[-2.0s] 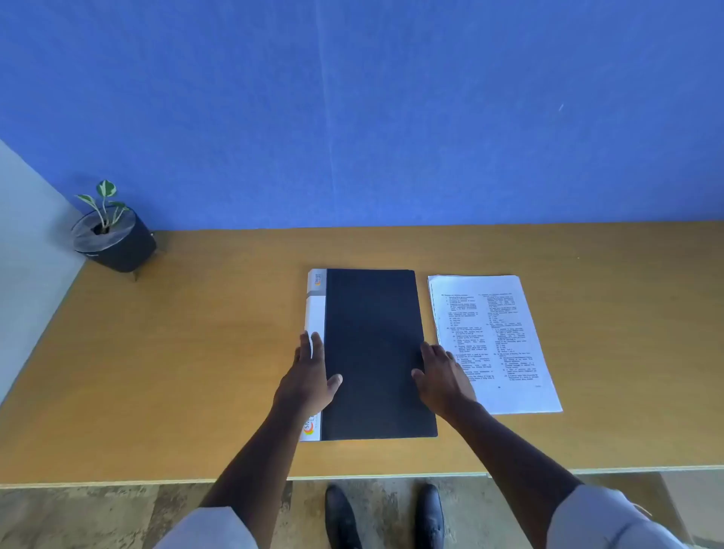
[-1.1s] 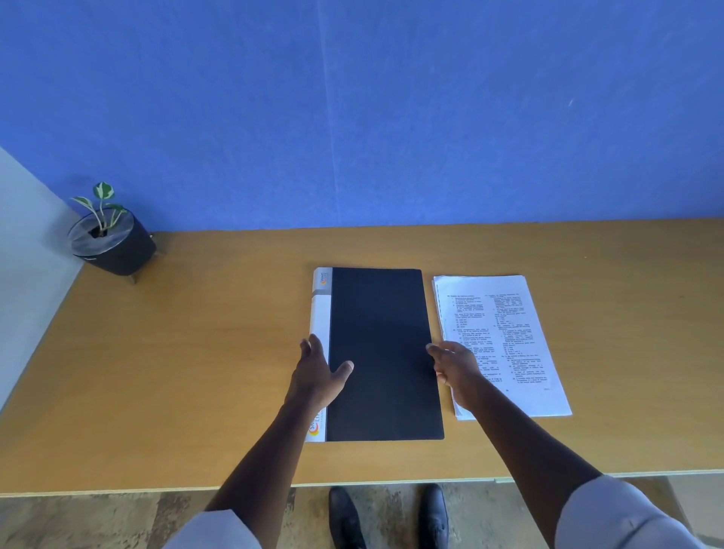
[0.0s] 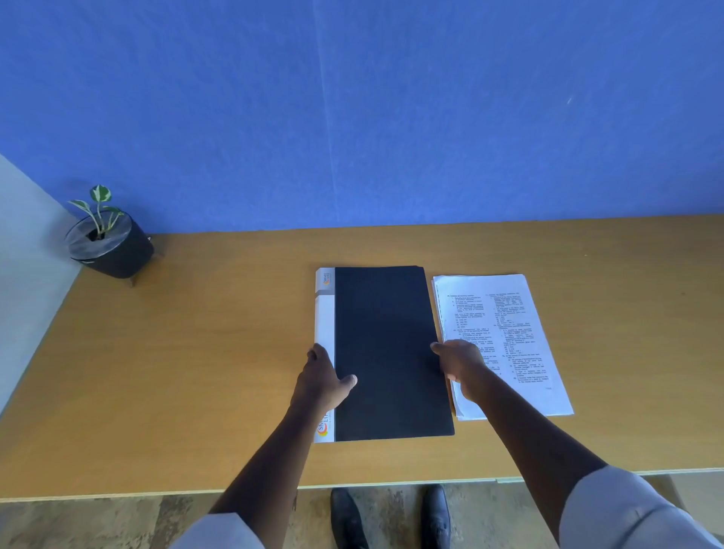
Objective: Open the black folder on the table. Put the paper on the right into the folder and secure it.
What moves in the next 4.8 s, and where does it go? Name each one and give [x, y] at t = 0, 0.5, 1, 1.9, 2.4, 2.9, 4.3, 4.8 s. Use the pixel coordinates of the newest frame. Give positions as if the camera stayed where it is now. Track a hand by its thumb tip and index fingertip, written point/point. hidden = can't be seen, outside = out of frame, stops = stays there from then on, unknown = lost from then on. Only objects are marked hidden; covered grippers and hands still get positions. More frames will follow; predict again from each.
black folder with white spine: [381, 351] [382, 346] [369, 353] [321, 356] [303, 351] [307, 352] stops
left hand: [354, 374]/[315, 344] [351, 339]/[324, 317] [402, 280]/[400, 258] [251, 286]/[250, 252] [195, 307]/[186, 282] [205, 341]/[185, 318] [317, 355]/[290, 322] [322, 355]/[291, 323]
right hand: [434, 347]/[436, 356] [433, 325]/[432, 333] [402, 294]/[388, 304] [369, 324]/[372, 323] [374, 353]/[386, 337] [374, 370]/[386, 338] [366, 383]/[387, 327] [367, 383]/[388, 327]

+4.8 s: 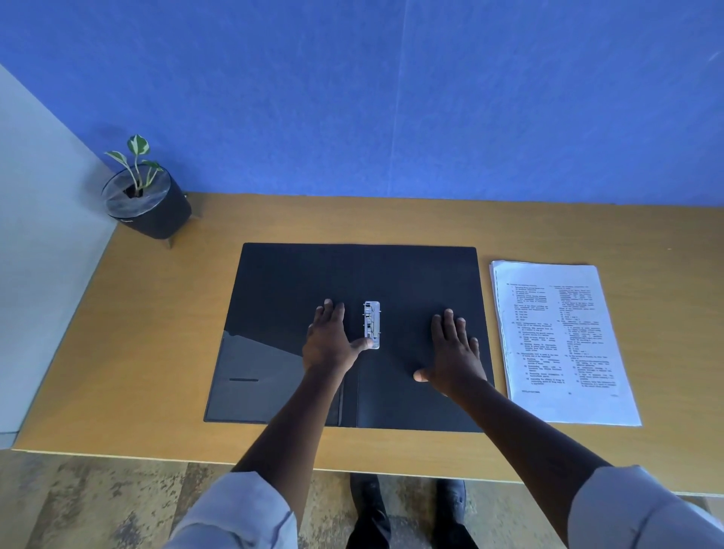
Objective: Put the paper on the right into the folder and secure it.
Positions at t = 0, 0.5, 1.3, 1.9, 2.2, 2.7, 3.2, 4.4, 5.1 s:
left hand: [369, 338]/[337, 301] [369, 338]/[336, 303] [363, 318]/[340, 305] [364, 290]/[342, 292] [364, 284]/[343, 293] [365, 308]/[342, 288] [382, 324]/[361, 293] [522, 361]/[502, 316] [540, 357]/[511, 319]
right hand: [415, 371]/[441, 313] [415, 370]/[440, 312] [415, 370]/[440, 313] [415, 371]/[441, 314] [416, 370]/[440, 314] [415, 370]/[440, 314] [417, 367]/[440, 315] [564, 368]/[589, 329] [597, 373]/[624, 334]

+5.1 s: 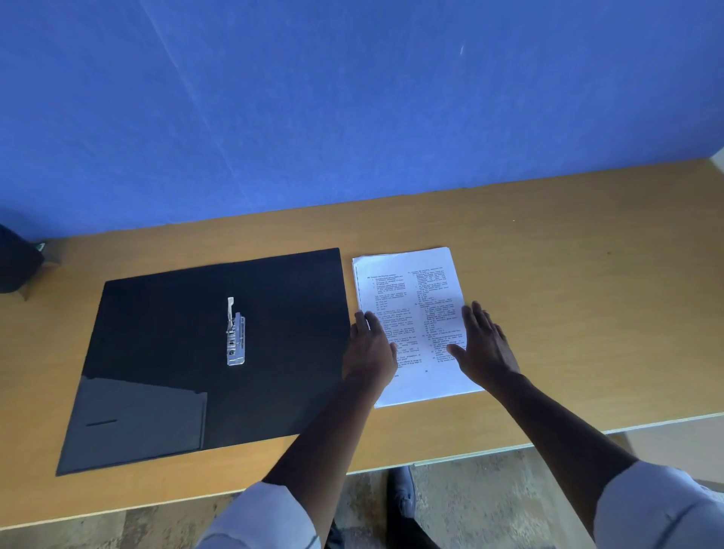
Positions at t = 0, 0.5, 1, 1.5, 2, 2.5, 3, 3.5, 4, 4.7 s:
stack of printed white paper: [415, 323] [415, 324] [417, 323] [417, 324] [419, 320] [370, 294] [327, 282] [326, 285] [324, 285] [309, 310]
left hand: [392, 341]/[365, 310] [385, 327]/[364, 328] [389, 318]/[385, 323] [387, 319]/[387, 319] [375, 317]/[382, 310] [317, 302]/[327, 295] [265, 302]/[269, 305] [258, 307]/[258, 320] [250, 311]/[253, 323] [249, 321]/[252, 327]
right hand: [450, 346]/[469, 305] [444, 355]/[462, 309] [446, 355]/[463, 309] [447, 354]/[464, 308] [444, 346]/[460, 308] [410, 300]/[411, 289] [371, 289]/[371, 275] [373, 293]/[370, 282] [378, 298]/[377, 296] [357, 304]/[357, 297]

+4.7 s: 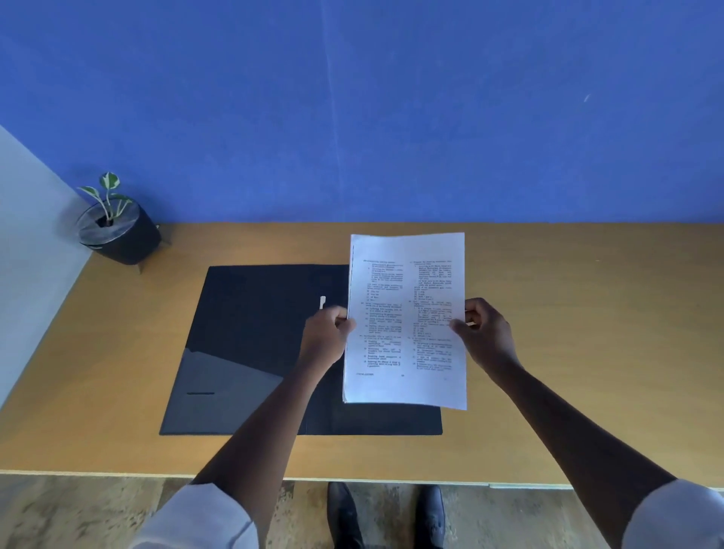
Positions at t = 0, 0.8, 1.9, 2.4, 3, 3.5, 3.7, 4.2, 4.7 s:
stack of printed white paper: [406, 319] [383, 339] [375, 340] stops
left hand: [350, 321]/[350, 327] [330, 369]/[329, 363] [314, 362]/[320, 362] [315, 362]/[318, 360] [311, 363]/[318, 358] [310, 364]/[316, 360] [312, 367]/[318, 357] [332, 420]/[319, 364] [330, 415]/[318, 365]
right hand: [455, 320]/[455, 313] [424, 338]/[426, 330] [414, 339]/[418, 329] [414, 343]/[423, 329] [410, 345]/[422, 328] [410, 345]/[422, 329] [411, 345]/[424, 326] [411, 354]/[420, 326] [412, 358]/[420, 326]

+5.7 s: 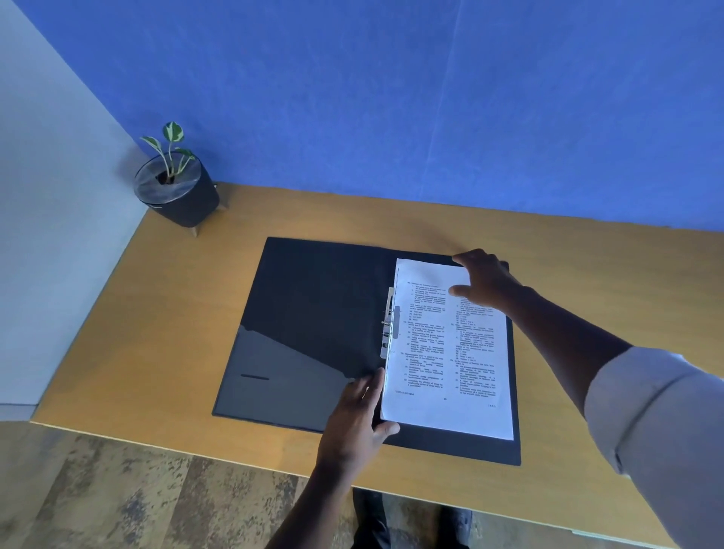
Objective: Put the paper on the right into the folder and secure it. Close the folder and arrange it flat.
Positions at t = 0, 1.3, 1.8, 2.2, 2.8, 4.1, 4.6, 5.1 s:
left hand: [398, 426]/[380, 367] [380, 347]/[369, 319] [375, 308]/[385, 292] [389, 307]/[389, 320] [394, 351]/[369, 331] [278, 302]/[243, 301] [234, 304]/[237, 293] [248, 263]/[254, 278]
right hand: [450, 291]/[455, 256] [432, 330]/[460, 297] [430, 331]/[457, 300] stops

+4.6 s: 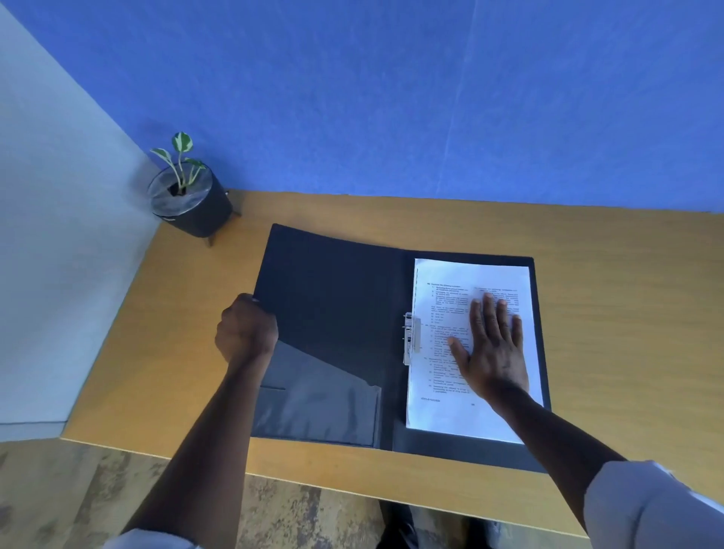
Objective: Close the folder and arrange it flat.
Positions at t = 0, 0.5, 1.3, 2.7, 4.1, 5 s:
black folder with white spine: [395, 344] [392, 352] [462, 362] [458, 352] [468, 354] [465, 353]
left hand: [252, 316]/[254, 304] [264, 276]/[272, 290] [486, 319]/[478, 250] [563, 382]/[551, 330] [443, 382]/[419, 337] [420, 358]/[396, 325]
right hand: [455, 337]/[481, 302] [453, 336]/[479, 302] [526, 355]/[553, 323] [572, 372]/[600, 341] [519, 402]/[536, 364] [522, 405]/[536, 367]

